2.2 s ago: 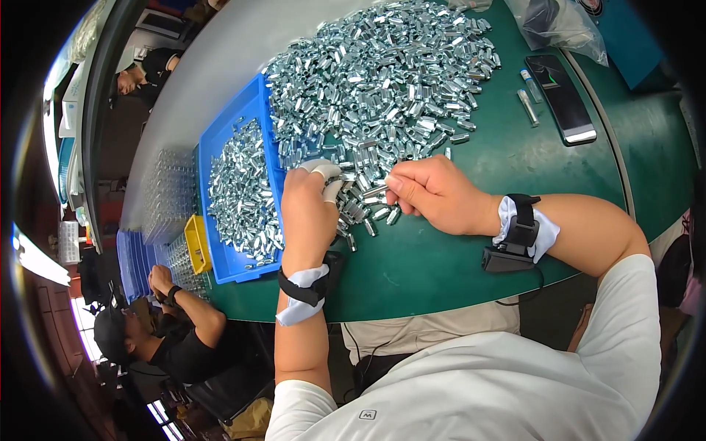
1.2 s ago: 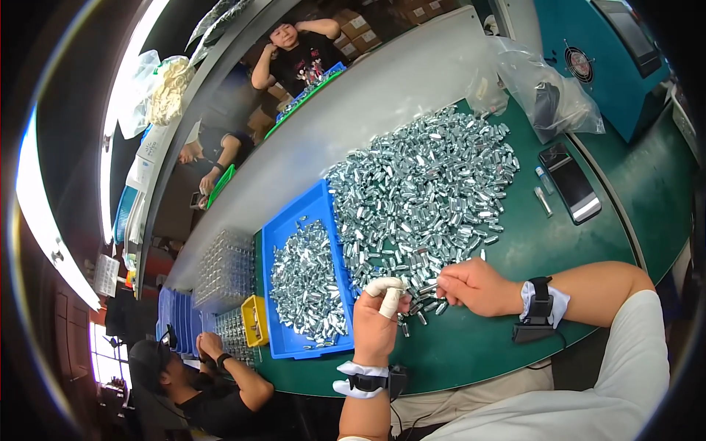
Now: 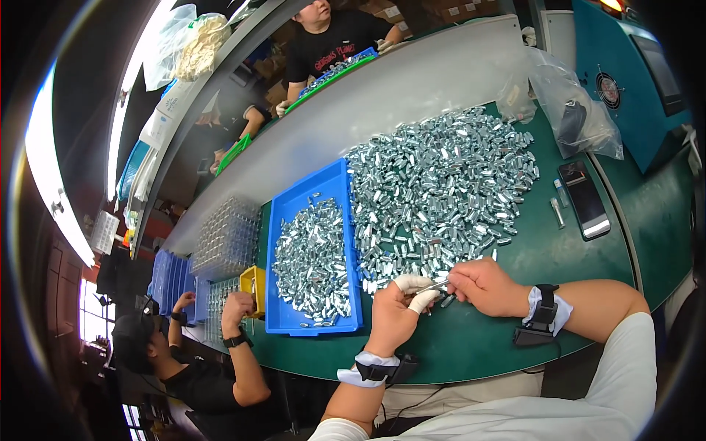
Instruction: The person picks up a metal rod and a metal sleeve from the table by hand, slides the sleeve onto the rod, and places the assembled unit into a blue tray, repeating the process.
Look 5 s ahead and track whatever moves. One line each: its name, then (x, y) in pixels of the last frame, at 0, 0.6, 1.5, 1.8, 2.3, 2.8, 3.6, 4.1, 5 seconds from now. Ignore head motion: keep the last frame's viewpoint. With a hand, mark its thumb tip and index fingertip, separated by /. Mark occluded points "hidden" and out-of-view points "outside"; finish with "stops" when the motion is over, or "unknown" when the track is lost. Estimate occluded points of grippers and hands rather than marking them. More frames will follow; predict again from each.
silver metal sleeve: (425, 289) (435, 281) (436, 281) (440, 288) (436, 285) hidden hidden hidden hidden
left hand: (431, 294)/(428, 283) (430, 288)/(429, 283) (429, 285)/(435, 277) (433, 291)/(438, 282) (431, 288)/(434, 277) (355, 265)/(352, 255) (421, 284)/(420, 273) (428, 280)/(432, 279) (323, 245)/(330, 240)

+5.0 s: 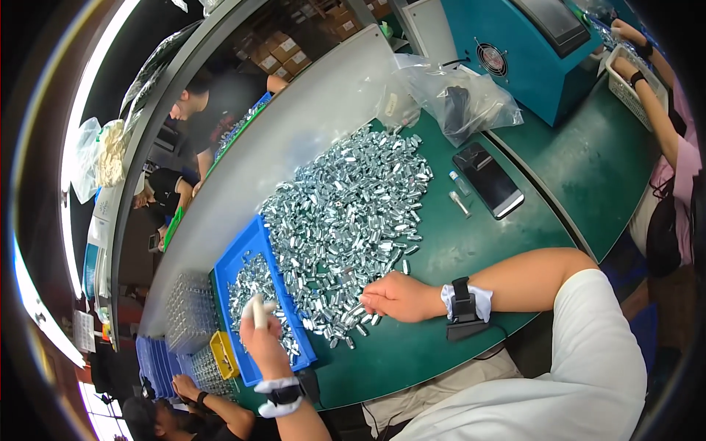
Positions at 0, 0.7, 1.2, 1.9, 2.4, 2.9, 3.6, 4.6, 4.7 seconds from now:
small clear plastic bag: hidden (387, 107) (388, 106) (252, 85) (240, 63) hidden hidden hidden hidden
left hand: (255, 301)/(261, 294) (371, 105)/(367, 105) (368, 95)/(369, 103) (218, 93)/(219, 87) (231, 112)/(234, 106) (258, 306)/(260, 297) (331, 312)/(330, 303) (341, 299)/(339, 292) (343, 300)/(341, 293)
right hand: (364, 301)/(374, 312) (368, 308)/(369, 314) (367, 306)/(366, 312) (365, 304)/(372, 313) (370, 303)/(378, 313) (367, 295)/(377, 309) (369, 294)/(378, 307) (371, 281)/(376, 299) (372, 281)/(376, 299)

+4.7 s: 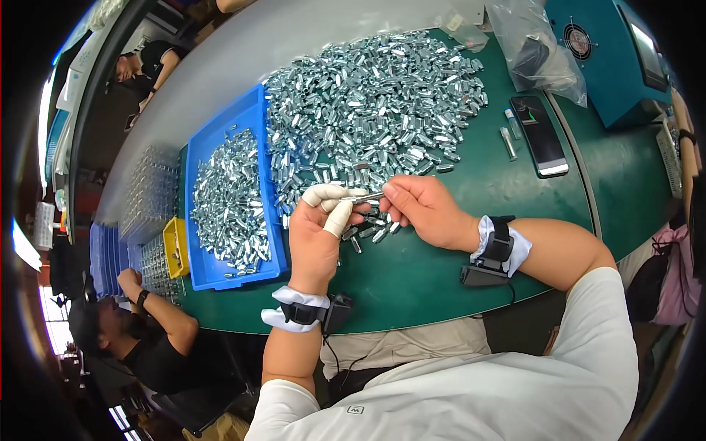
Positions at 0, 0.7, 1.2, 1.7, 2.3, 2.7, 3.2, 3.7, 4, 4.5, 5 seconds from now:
thin metal rod: (372, 196) (372, 202) (369, 192) (367, 195) (367, 201) (371, 210) (365, 205) (363, 203) (367, 202) (367, 204) (367, 209)
silver metal sleeve: hidden hidden hidden (343, 208) (344, 208) (360, 214) hidden hidden hidden hidden hidden
silver metal sleeve: hidden hidden hidden hidden hidden hidden hidden (319, 205) (346, 206) (349, 210) (359, 211)
left hand: (346, 200)/(344, 191) (358, 206)/(355, 201) (340, 223)/(330, 199) (348, 214)/(344, 197) (347, 213)/(347, 200) (363, 221)/(363, 205) (270, 203)/(265, 194) (318, 211)/(316, 196) (349, 209)/(355, 194) (347, 213)/(348, 201) (354, 213)/(357, 206)
right hand: (390, 186)/(386, 210) (381, 197)/(382, 216) (384, 188)/(380, 208) (383, 190)/(380, 211) (382, 198)/(383, 215) (379, 206)/(382, 222) (381, 199)/(383, 219) (378, 198)/(381, 219) (382, 193)/(384, 213) (381, 198)/(386, 218) (376, 205)/(380, 220)

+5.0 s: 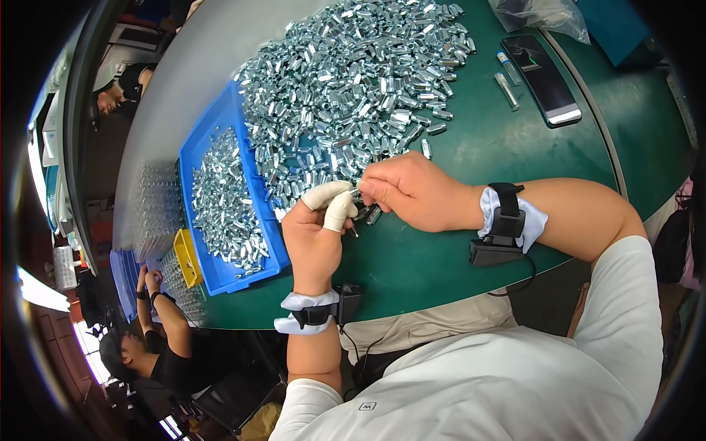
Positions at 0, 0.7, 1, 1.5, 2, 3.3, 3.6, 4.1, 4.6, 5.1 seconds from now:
silver metal sleeve: hidden (340, 143) (301, 190) (331, 193) (352, 198) hidden hidden hidden hidden hidden
silver metal sleeve: hidden hidden hidden hidden hidden (331, 188) (331, 189) (335, 194) (356, 194) (314, 197)
left hand: (345, 196)/(348, 187) (337, 145)/(336, 130) (307, 187)/(302, 173) (333, 200)/(339, 184) (344, 201)/(349, 189) (331, 195)/(327, 176) (335, 196)/(329, 178) (339, 200)/(335, 185) (350, 198)/(354, 189) (306, 199)/(309, 186)

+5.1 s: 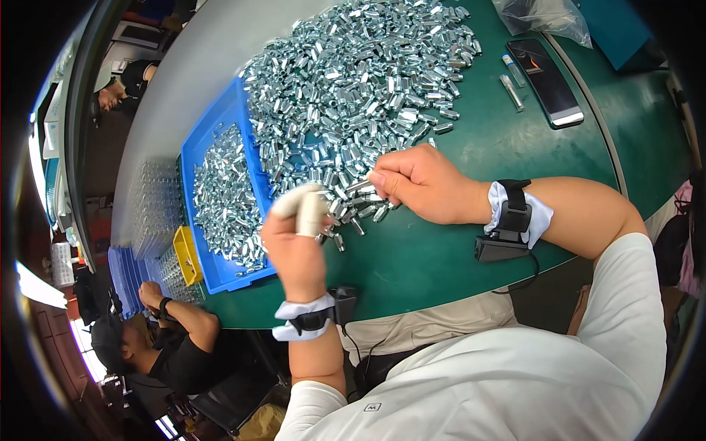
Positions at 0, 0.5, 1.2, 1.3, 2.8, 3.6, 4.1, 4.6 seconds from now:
silver metal sleeve: hidden hidden hidden hidden hidden (333, 184) (351, 185) hidden
left hand: (308, 198)/(311, 185) (339, 165)/(331, 143) (335, 189)/(322, 171) (339, 191)/(327, 173) (311, 158)/(302, 144) (332, 191)/(322, 174) (351, 191)/(345, 182) (242, 226)/(227, 219)
right hand: (373, 181)/(388, 196) (372, 166)/(385, 191) (372, 172)/(386, 194) stops

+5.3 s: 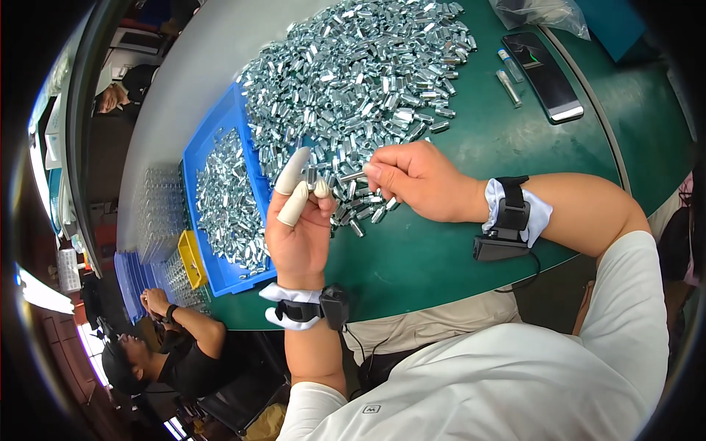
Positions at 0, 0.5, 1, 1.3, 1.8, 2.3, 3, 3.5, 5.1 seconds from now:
thin metal rod: (353, 175) (354, 177) (354, 184) (360, 190) (353, 187) (353, 185) (354, 184) (355, 188) (363, 185)
silver metal sleeve: (310, 179) (330, 185) (334, 190) (352, 194) hidden hidden hidden hidden hidden
silver metal sleeve: hidden hidden hidden hidden hidden (363, 221) (304, 189) (335, 198) (353, 191)
left hand: (304, 186)/(300, 154) (330, 192)/(316, 178) (330, 194)/(320, 184) (346, 198)/(342, 192) (242, 227)/(233, 219) (347, 225)/(354, 208) (285, 186)/(299, 171) (347, 203)/(341, 182) (357, 197)/(353, 187)
right hand: (367, 170)/(377, 192) (370, 172)/(382, 192) (369, 179)/(382, 197) (369, 187)/(382, 200) (368, 174)/(377, 196) (366, 176)/(378, 197) (368, 171)/(379, 194) (368, 180)/(380, 196) (370, 180)/(377, 196)

